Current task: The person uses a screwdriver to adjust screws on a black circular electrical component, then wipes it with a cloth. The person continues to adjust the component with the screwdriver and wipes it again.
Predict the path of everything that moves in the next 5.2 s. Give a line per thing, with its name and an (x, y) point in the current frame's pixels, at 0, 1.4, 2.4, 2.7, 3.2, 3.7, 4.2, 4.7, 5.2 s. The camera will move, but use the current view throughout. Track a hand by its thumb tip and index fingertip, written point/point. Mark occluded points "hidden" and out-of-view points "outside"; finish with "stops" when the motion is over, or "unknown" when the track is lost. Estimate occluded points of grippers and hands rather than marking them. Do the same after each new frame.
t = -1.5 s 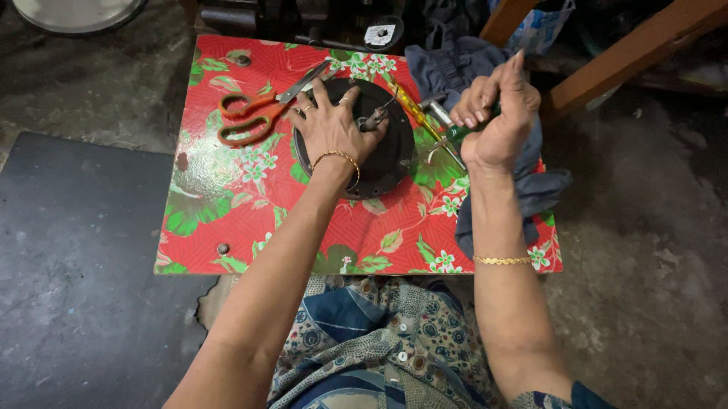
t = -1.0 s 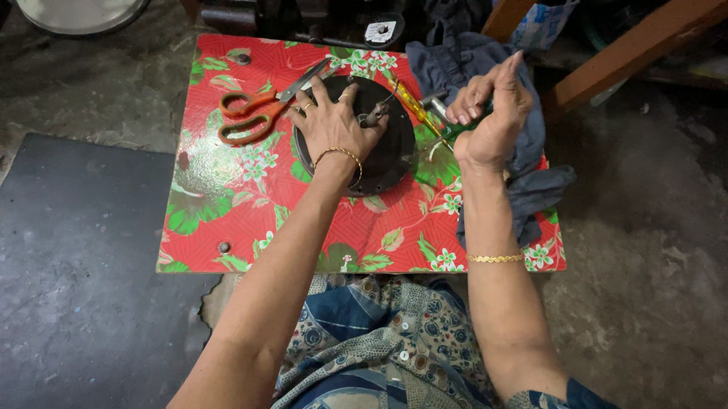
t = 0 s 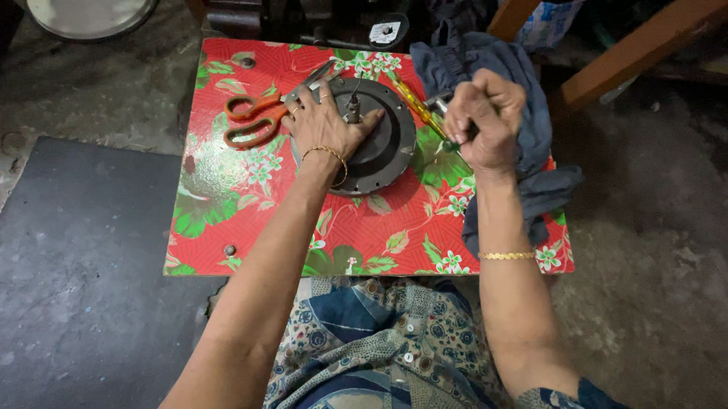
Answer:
green-handled screwdriver: (449, 144) (450, 135) (459, 131) (457, 136) (439, 109) (448, 91) (455, 100) (468, 129) (440, 176)
left hand: (381, 118)/(318, 79) (389, 125)/(332, 69) (378, 125)/(335, 77) (380, 118)/(339, 72) (380, 126)/(342, 76) (382, 128)/(351, 79) (377, 131)/(348, 80) (374, 124)/(341, 82) (367, 122)/(348, 86)
right hand: (474, 87)/(478, 114) (492, 83)/(473, 121) (528, 75)/(495, 95) (477, 74)/(462, 88) (463, 57)/(430, 99) (518, 55)/(479, 83) (539, 66)/(500, 83) (562, 66)/(526, 74) (420, 81)/(425, 86)

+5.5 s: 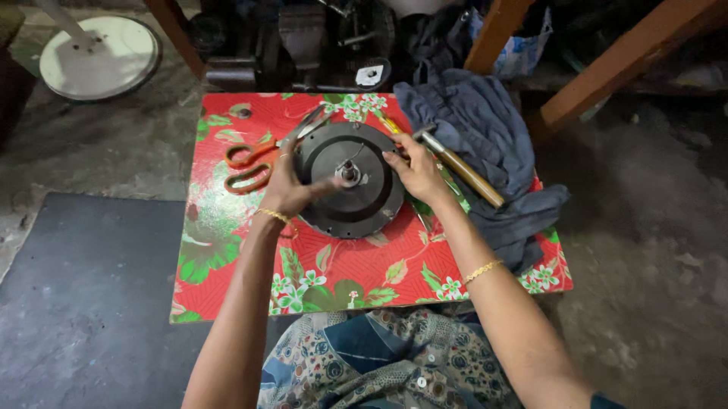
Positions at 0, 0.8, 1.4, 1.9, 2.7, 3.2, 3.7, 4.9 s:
black circular fan motor: (348, 180) (349, 178) (344, 179) (347, 180) (344, 148) (345, 153) (348, 164) (342, 165)
green-handled screwdriver: (419, 214) (419, 214) (419, 214) (419, 214) (419, 214) (412, 178) (415, 165) (407, 169)
left hand: (339, 179)/(314, 130) (301, 139)/(297, 160) (288, 161)/(292, 155) (366, 165)/(351, 141) (332, 74)/(330, 115) (340, 85)/(347, 117) (346, 102)/(350, 133) (293, 141)/(302, 148)
right hand: (388, 153)/(393, 139) (377, 127)/(386, 142) (387, 134)/(390, 137) (392, 146)/(397, 154) (455, 183)/(419, 182) (398, 186)/(410, 158) (413, 181)/(420, 163) (404, 183)/(414, 169)

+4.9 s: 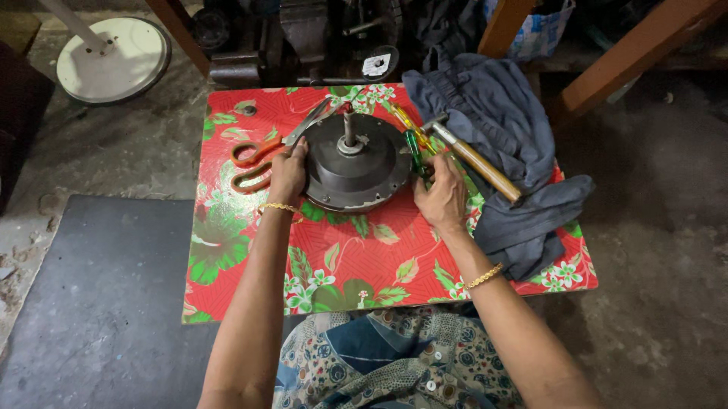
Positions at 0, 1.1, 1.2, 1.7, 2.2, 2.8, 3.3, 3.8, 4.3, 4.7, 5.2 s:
black circular fan motor: (354, 161) (363, 168) stops
green-handled screwdriver: (420, 165) (427, 163) (427, 163) (423, 179) (423, 179) (423, 179) (423, 179) (423, 179) (426, 181) (429, 182) (432, 184)
wooden-handled hammer: (475, 160) (475, 160) (475, 160) (474, 157) (469, 156) (338, 165) (273, 145) (253, 162) stops
left hand: (303, 140)/(312, 145) (312, 153)/(317, 142) (312, 153)/(317, 141) (315, 149)/(320, 139) (313, 150)/(316, 140) (306, 152)/(313, 143) (294, 150)/(303, 145) (306, 150)/(303, 138) stops
right hand: (418, 179)/(428, 163) (426, 168)/(429, 160) (424, 170)/(427, 162) (438, 143)/(444, 127) (469, 169)/(481, 147) (345, 196)/(341, 164) (261, 150)/(260, 133) (204, 218)/(226, 192) (422, 153)/(436, 140) (428, 154)/(428, 146) (425, 178)/(425, 160)

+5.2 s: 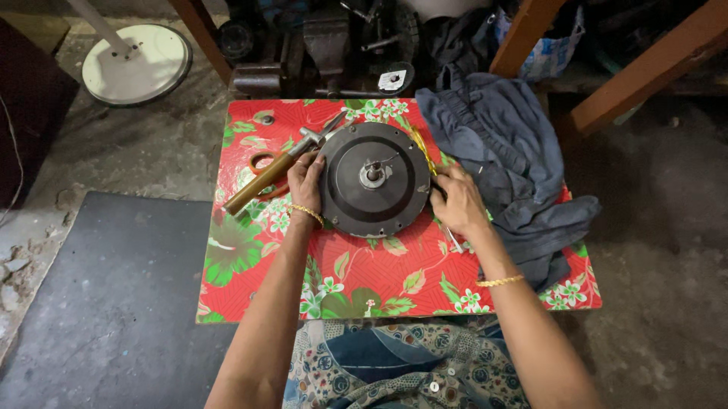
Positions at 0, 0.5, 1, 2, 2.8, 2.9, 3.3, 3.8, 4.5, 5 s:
black circular fan motor: (373, 178) (364, 185) (388, 174) (381, 175) (371, 175) (372, 177) (375, 179) stops
green-handled screwdriver: (439, 199) (448, 175) (331, 171) (305, 200) stops
yellow-handled screwdriver: (430, 164) (454, 163) (342, 150) (297, 197) stops
blue-grey cloth: (516, 177) (516, 177) (516, 177) (519, 173) (490, 176) (493, 180) (493, 174) (477, 165) (479, 165) (486, 155)
left hand: (319, 159)/(324, 154) (302, 162)/(302, 154) (351, 155)/(335, 140) (402, 173)/(355, 116) (387, 175)/(349, 123) (386, 174)/(351, 125) (389, 183)/(356, 124) (394, 194)/(369, 128) (387, 205)/(371, 129) (388, 208)/(373, 136)
right hand: (432, 193)/(432, 176) (445, 183)/(456, 170) (372, 222)/(369, 184) (480, 137)/(495, 140) (513, 204)/(545, 192) (530, 196)/(575, 188) (516, 135)/(530, 130) (394, 167)/(392, 157) (392, 171)/(383, 157) (401, 141)/(392, 130)

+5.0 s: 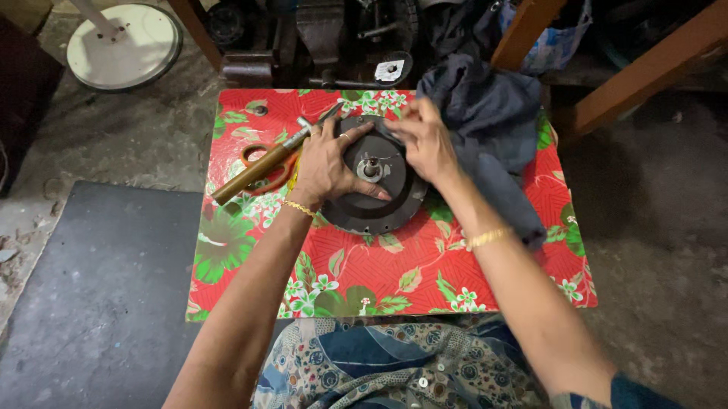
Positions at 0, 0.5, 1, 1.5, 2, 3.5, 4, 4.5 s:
blue-grey cloth: (486, 148) (477, 156) (484, 139) (472, 158) (481, 148) (481, 149) (482, 134) (472, 153)
left hand: (382, 201)/(368, 124) (385, 192)/(363, 123) (383, 196)/(367, 125) (399, 176)/(337, 123) (397, 175)/(349, 98) (396, 171)/(372, 124) (396, 173)/(368, 115) (404, 150)/(338, 115)
right hand: (398, 130)/(389, 119) (416, 204)/(412, 178) (400, 130)/(392, 118) (411, 211)/(410, 198) (426, 171)/(426, 156) (420, 196)/(419, 187) (389, 126)/(383, 120) (414, 208)/(415, 190)

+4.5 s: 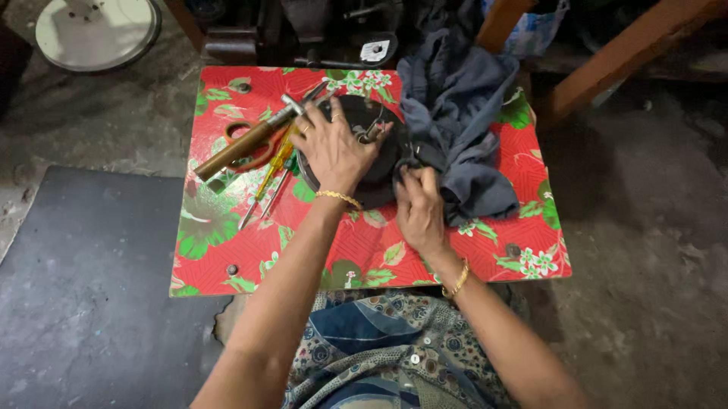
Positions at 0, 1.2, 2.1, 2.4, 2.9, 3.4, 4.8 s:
left hand: (392, 129)/(327, 93) (384, 139)/(353, 99) (382, 190)/(345, 98) (373, 196)/(348, 103) (359, 203)/(347, 106) (336, 172)/(344, 109) (345, 206)/(340, 112)
right hand: (401, 186)/(403, 168) (400, 136)/(390, 110) (389, 159)/(382, 133) (398, 174)/(384, 148) (388, 165)/(379, 137) (331, 181)/(330, 168) (416, 158)/(410, 130)

